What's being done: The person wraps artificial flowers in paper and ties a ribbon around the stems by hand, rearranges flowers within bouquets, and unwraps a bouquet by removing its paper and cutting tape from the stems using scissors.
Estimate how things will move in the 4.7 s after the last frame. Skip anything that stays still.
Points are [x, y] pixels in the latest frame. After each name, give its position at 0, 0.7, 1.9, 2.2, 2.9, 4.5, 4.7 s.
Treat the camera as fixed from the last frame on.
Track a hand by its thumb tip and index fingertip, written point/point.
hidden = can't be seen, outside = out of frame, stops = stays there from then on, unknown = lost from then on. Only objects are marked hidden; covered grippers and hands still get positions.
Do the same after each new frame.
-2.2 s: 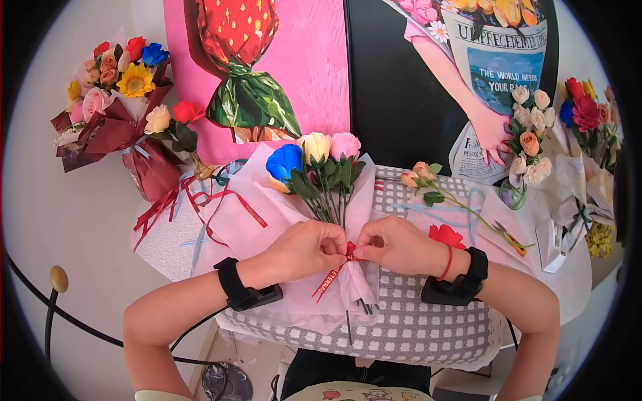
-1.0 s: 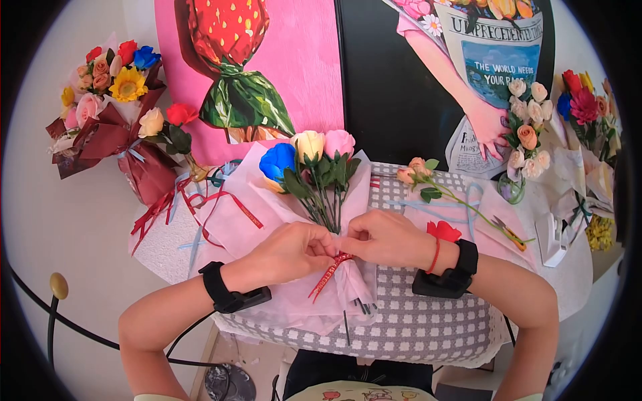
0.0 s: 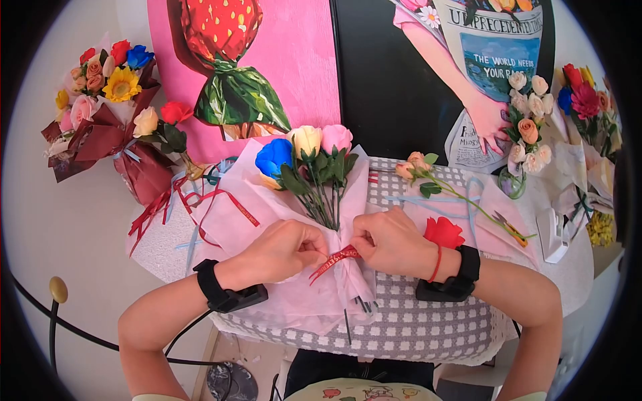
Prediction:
rose bouquet in pink paper: [320, 200] [320, 202] [318, 201] [304, 197] [426, 27] [458, 88] [497, 75]
red printed ribbon: [345, 253] [340, 254] [340, 251] [347, 254] [436, 141] hidden hidden
left hand: [316, 258]/[318, 260] [314, 261]/[312, 266] [317, 262]/[314, 265] [304, 271]/[305, 265] [426, 67]/[396, 37] outside outside
right hand: [358, 240]/[364, 242] [354, 257]/[367, 265] [331, 275]/[345, 272] [347, 283]/[343, 263] [430, 153]/[424, 135] [457, 146]/[449, 132] unknown

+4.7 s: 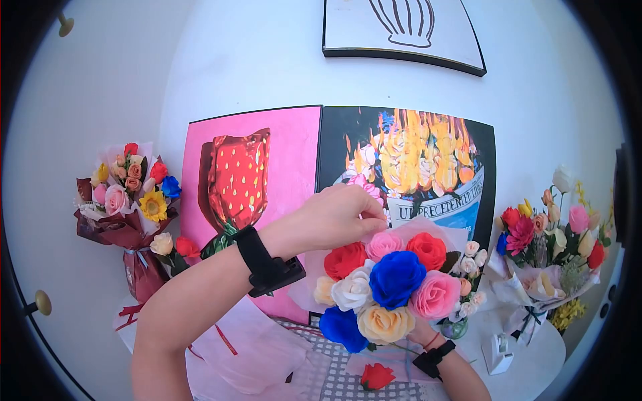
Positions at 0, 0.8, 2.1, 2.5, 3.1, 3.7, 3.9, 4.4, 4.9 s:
rose bouquet in pink paper: [386, 286] [393, 290] [424, 262] [426, 260] [410, 275] [407, 288] [400, 287] [396, 271] [425, 244]
left hand: [378, 228]/[378, 225] [376, 219]/[373, 217] [345, 224]/[337, 223] [366, 210]/[350, 213] [422, 213]/[419, 209] [467, 214]/[455, 210] [478, 236]/[467, 229] [501, 197]/[487, 192] [370, 207]/[350, 214]

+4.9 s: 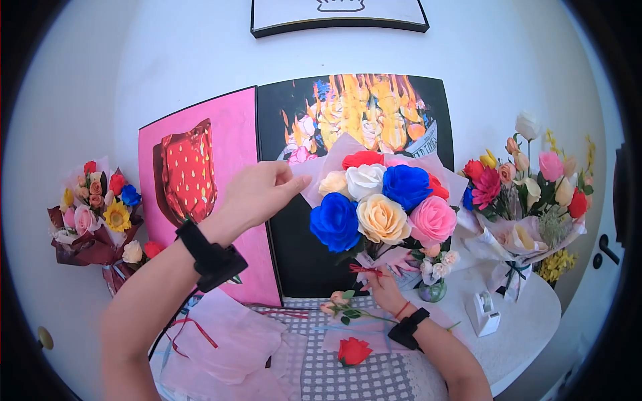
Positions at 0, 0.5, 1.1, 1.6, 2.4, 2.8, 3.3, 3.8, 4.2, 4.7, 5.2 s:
rose bouquet in pink paper: [381, 209] [381, 207] [352, 204] [337, 227] [329, 228] [330, 239] [337, 244] [374, 276] [327, 282] [317, 292] [305, 297]
red printed ribbon: [369, 270] [365, 269] [351, 276] [341, 296] [329, 297] hidden hidden hidden [397, 293] [388, 302] [375, 303]
left hand: [300, 177]/[283, 188] [314, 178]/[308, 184] [351, 262]/[342, 247] [340, 282]/[339, 275] [329, 289]/[329, 279] [321, 290]/[320, 279] [333, 297]/[337, 283] [282, 307]/[271, 295] [288, 318]/[278, 307] [278, 317]/[274, 317] [266, 318]/[261, 314]
right hand: [365, 273]/[366, 273] [367, 271]/[366, 264] [346, 279]/[338, 284] [365, 249]/[362, 247] [352, 251]/[349, 239] [337, 278]/[339, 258] [337, 291]/[335, 280] [402, 297]/[397, 291] [389, 310]/[384, 302] [377, 316]/[374, 309] [371, 317]/[365, 308]

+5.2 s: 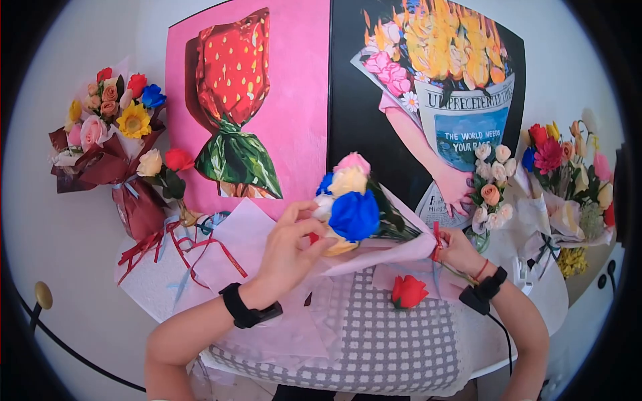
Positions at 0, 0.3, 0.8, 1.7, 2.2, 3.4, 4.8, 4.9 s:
rose bouquet in pink paper: [371, 223] [352, 244] [353, 245] [353, 244] [352, 245] [420, 236] [471, 246] [467, 247]
red printed ribbon: [436, 241] [414, 250] [414, 250] [414, 252] [413, 253] hidden hidden hidden
left hand: [329, 245]/[325, 239] [316, 258]/[310, 256] [317, 264]/[311, 263] [326, 262]/[313, 240] [327, 255]/[316, 253] [383, 251]/[380, 214] [406, 234]/[398, 230] [405, 230]/[400, 223]
right hand: [430, 256]/[424, 245] [412, 269]/[407, 259] [419, 269]/[416, 254] stops

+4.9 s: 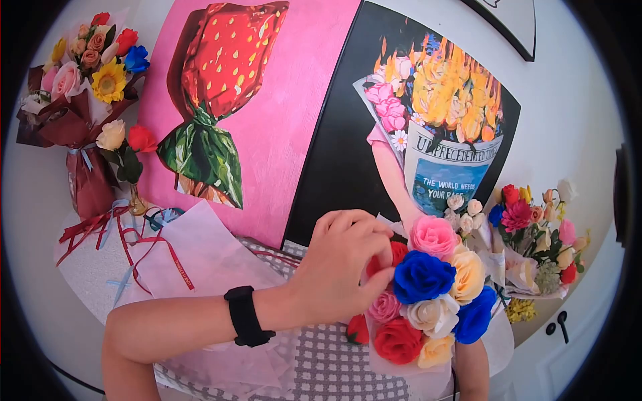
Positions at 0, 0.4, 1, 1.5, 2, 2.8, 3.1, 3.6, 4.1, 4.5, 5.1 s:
rose bouquet in pink paper: [431, 293] [430, 303] [426, 302] [404, 309] [367, 344] stops
left hand: [385, 276]/[382, 268] [387, 266]/[393, 247] [376, 291]/[381, 280] [361, 285]/[363, 279] [311, 333]/[319, 325] [311, 329]/[320, 309] [323, 340]/[340, 312] [325, 329]/[340, 316] [332, 339]/[346, 315] [330, 341]/[351, 315] [326, 339]/[343, 316]
right hand: [438, 304]/[432, 292] [441, 299]/[434, 287] [442, 293]/[434, 281] [425, 304]/[416, 291] [404, 320]/[394, 310] stops

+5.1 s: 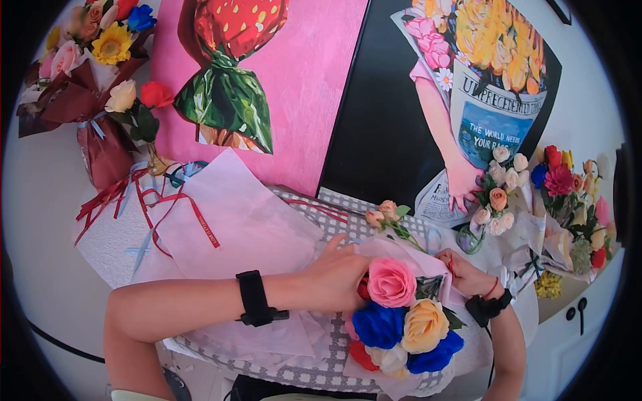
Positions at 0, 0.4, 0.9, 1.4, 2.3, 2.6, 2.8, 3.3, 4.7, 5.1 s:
rose bouquet in pink paper: [406, 309] [407, 295] [411, 282] [397, 250] [399, 190] [396, 175] [433, 148] [499, 168] [395, 116] [432, 140]
red printed ribbon: [449, 265] [455, 265] [463, 257] [473, 252] [453, 234] [454, 235] [477, 234] [519, 255] hidden hidden
loose red rose head: hidden hidden hidden hidden [438, 292] [417, 288] [412, 287] [471, 236] [486, 237] [486, 237]
left hand: [366, 301]/[386, 274] [379, 284]/[398, 250] [375, 293]/[420, 236] [420, 231]/[439, 204] [430, 244]/[446, 209] [398, 312]/[424, 285] [399, 304]/[421, 281] [480, 264]/[481, 236] unknown
right hand: [445, 277]/[436, 269] [449, 275]/[439, 265] [456, 270]/[457, 262] [470, 261]/[474, 251] [452, 249]/[455, 241] [447, 248]/[442, 238] [464, 247]/[460, 239] [505, 267]/[503, 260] [425, 172]/[452, 133] [452, 227]/[508, 125]

